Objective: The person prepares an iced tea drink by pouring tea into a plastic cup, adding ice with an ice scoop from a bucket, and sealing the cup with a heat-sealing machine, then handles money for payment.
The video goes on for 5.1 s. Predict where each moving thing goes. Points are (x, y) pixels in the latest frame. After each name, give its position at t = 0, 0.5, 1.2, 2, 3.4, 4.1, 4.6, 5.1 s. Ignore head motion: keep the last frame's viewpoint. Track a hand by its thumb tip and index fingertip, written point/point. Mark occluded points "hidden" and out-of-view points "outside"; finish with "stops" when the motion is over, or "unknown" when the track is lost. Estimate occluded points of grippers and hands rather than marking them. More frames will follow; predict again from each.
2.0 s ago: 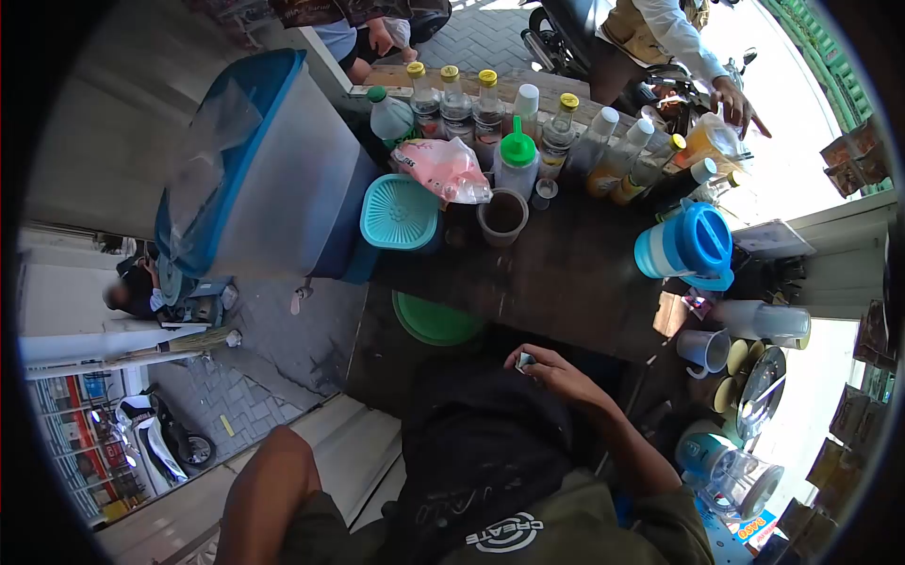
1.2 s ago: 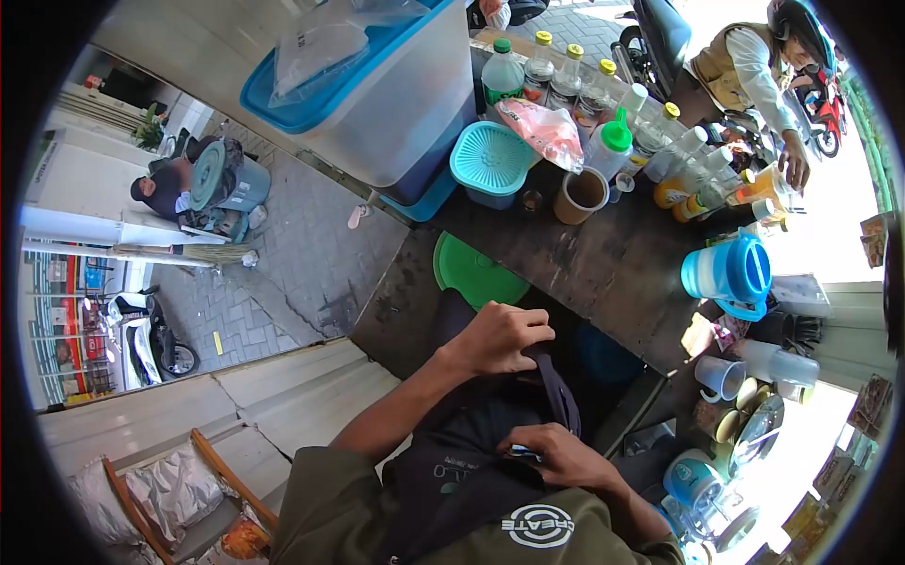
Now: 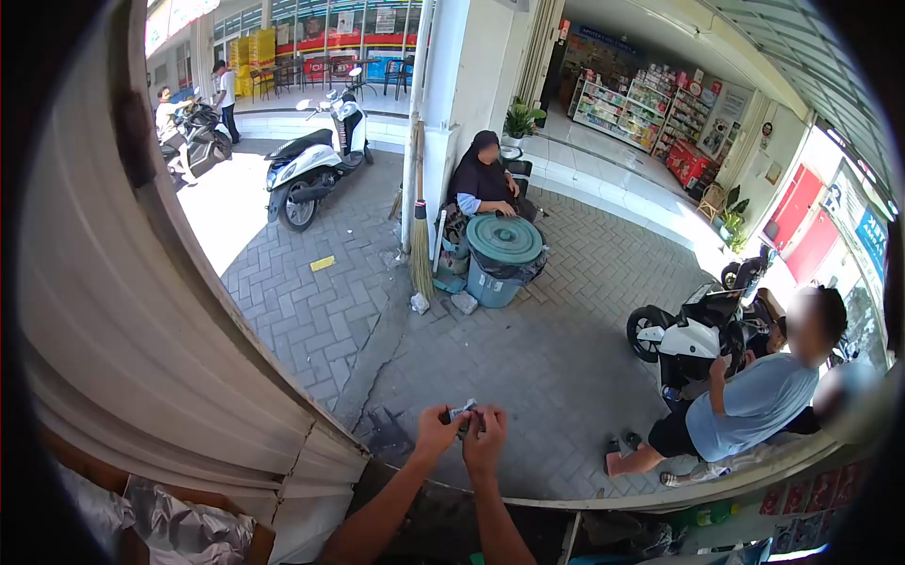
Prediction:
blue banknote: (462, 411) (525, 336) (546, 286) (573, 238) (582, 207) (573, 222) (552, 227) (515, 225)
left hand: (466, 413)/(456, 417) (515, 335)/(512, 343) (537, 293)/(532, 295) (567, 239)/(563, 246) (584, 215)/(581, 219) (576, 235)/(569, 238) (581, 263)/(577, 265) (604, 279)/(603, 285)
right hand: (478, 413)/(481, 413) (525, 342)/(523, 345) (557, 290)/(556, 294) (580, 247)/(580, 248) (582, 210)/(581, 213) (573, 222)/(573, 224) (556, 229)/(556, 230) (530, 230)/(529, 232)

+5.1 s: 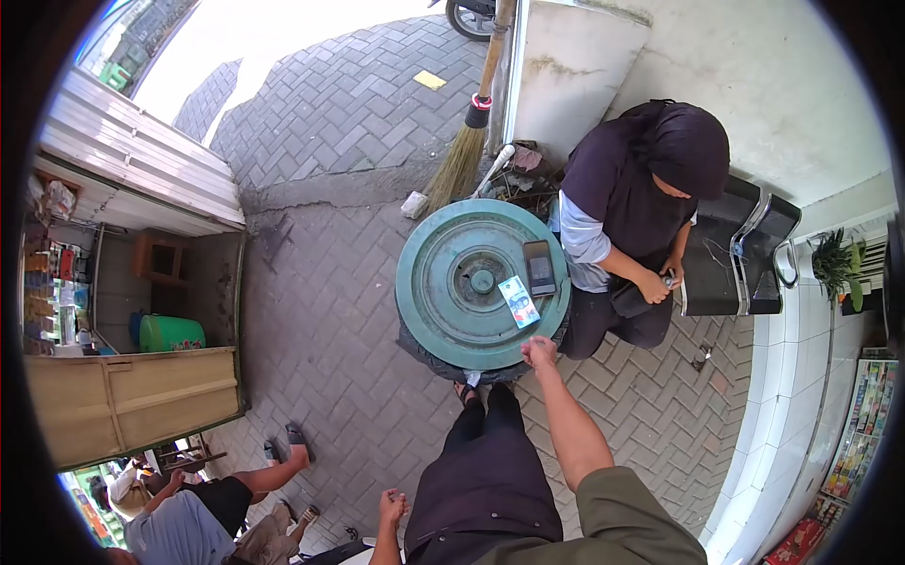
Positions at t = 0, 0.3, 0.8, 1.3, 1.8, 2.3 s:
left hand: (402, 493)/(394, 488) (415, 447)/(412, 450) (479, 423)/(475, 419) (495, 481)/(490, 481) (521, 489)/(514, 486) (521, 492)/(510, 490)
right hand: (529, 338)/(530, 338) (537, 392)/(538, 389) (580, 468)/(578, 465) (642, 439)/(640, 438) (611, 449)/(610, 446) (626, 450)/(623, 447)

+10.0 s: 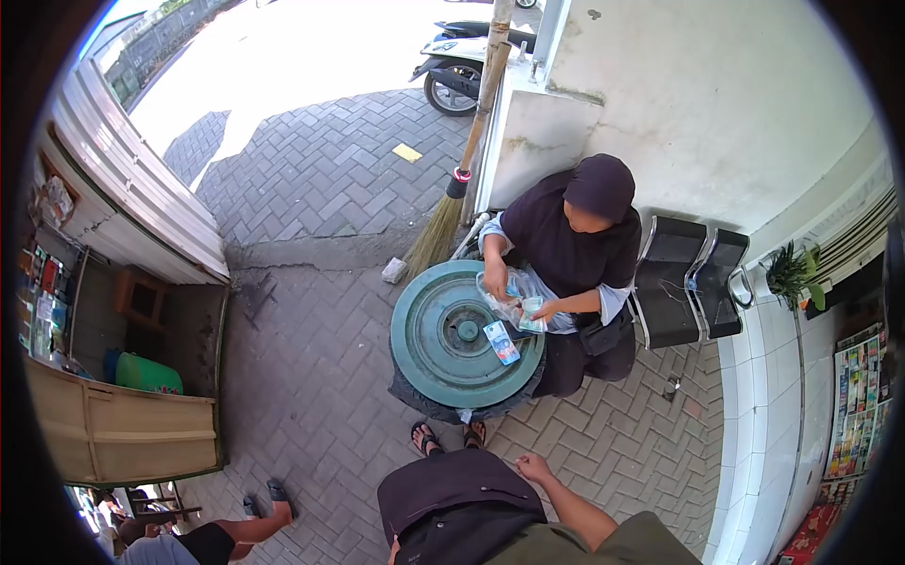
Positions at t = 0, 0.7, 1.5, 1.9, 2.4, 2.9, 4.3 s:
small bunch of banknotes: hidden hidden hidden hidden (470, 361) (470, 360) (106, 325)
green banknote: hidden hidden (471, 357) (471, 357) (472, 353) (474, 348) (121, 327)
left hand: (396, 511)/(394, 504) (374, 522)/(368, 512) (369, 542)/(360, 530) (372, 544)/(361, 531) (379, 536)/(365, 522) (459, 395)/(460, 373) (116, 325)/(120, 324)
right hand: (514, 460)/(517, 459) (511, 467)/(513, 466) (508, 470)/(511, 468) (505, 467)/(508, 465) (499, 453)/(502, 453) (475, 368)/(494, 360) (118, 313)/(113, 304)

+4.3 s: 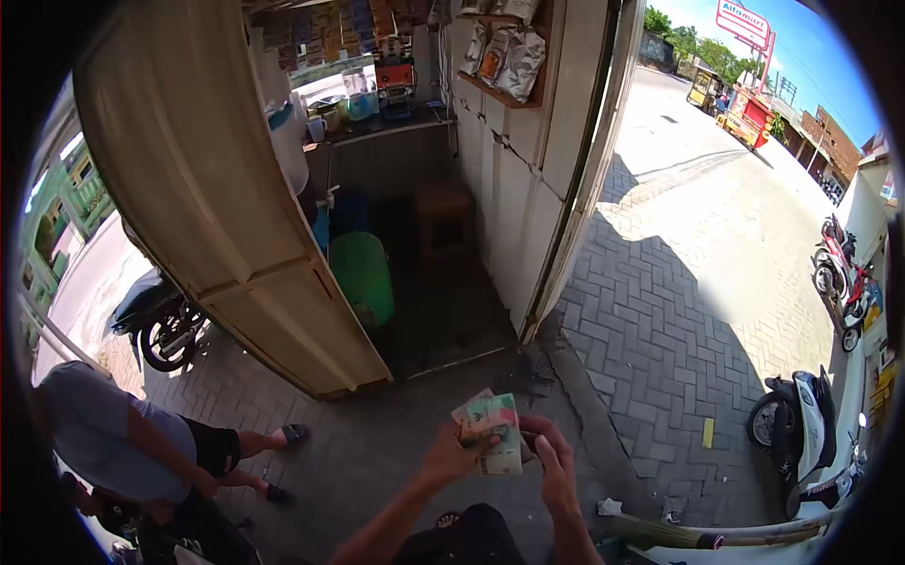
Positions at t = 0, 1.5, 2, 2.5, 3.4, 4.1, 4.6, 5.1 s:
small bunch of banknotes: (491, 428) (279, 85) (211, 151) (201, 127) hidden hidden hidden hidden
green banknote: (498, 442) (331, 162) (321, 154) (304, 148) (351, 138) hidden hidden hidden
left hand: (500, 439)/(495, 423) (336, 156)/(329, 163) (319, 148)/(315, 154) (303, 142)/(298, 146) (349, 143)/(342, 146) (346, 138)/(341, 143) (297, 91)/(289, 89) (295, 87)/(291, 86)
right hand: (529, 451)/(533, 426) (282, 85)/(277, 88) (212, 146)/(209, 150) (218, 124)/(217, 132) (348, 123)/(346, 130) (340, 126)/(343, 118) (363, 127)/(359, 119) (348, 113)/(346, 109)

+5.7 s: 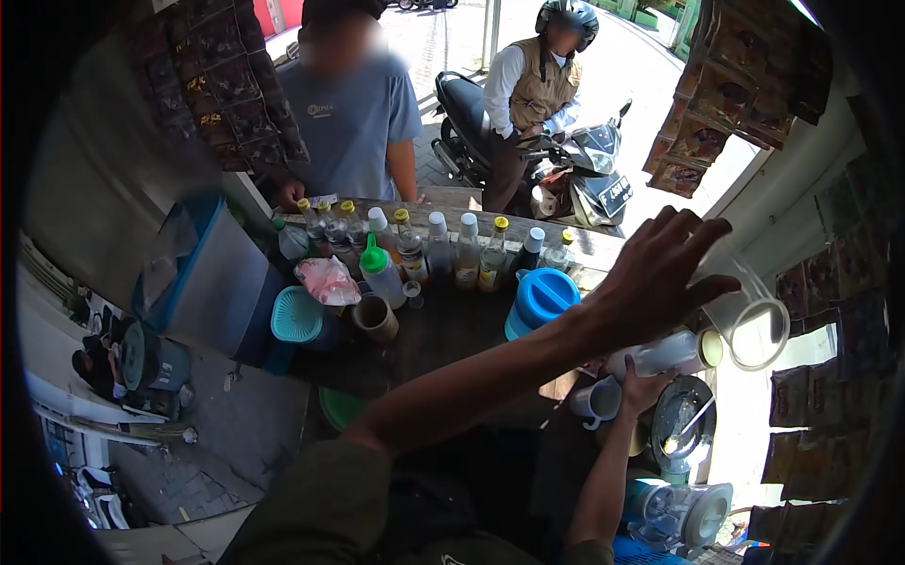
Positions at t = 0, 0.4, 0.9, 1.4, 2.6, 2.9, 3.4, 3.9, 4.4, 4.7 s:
clear plastic cup: (741, 311) (428, 340) (448, 362) stops
translucent measuring cup with handle: (597, 401) (597, 401) (597, 401) (597, 401) (268, 392) (265, 381) (275, 382) (271, 381) (279, 382) (279, 383)
left hand: (719, 294)/(715, 240) (447, 380)/(427, 345) (443, 377)/(428, 351) (328, 493)/(330, 489) (217, 396)/(234, 402) (228, 377)/(233, 389) (248, 358)/(256, 360) (238, 354)/(243, 379) (241, 374)/(248, 381) (245, 377)/(245, 387)
right hand: (632, 357)/(680, 367) (519, 428)/(555, 412) (460, 436)/(464, 424) (497, 394)/(501, 390) (265, 402)/(268, 398) (257, 393)/(260, 390) (253, 392)/(256, 390) (252, 396)/(251, 386) (251, 383)/(258, 386) (252, 383)/(259, 391)

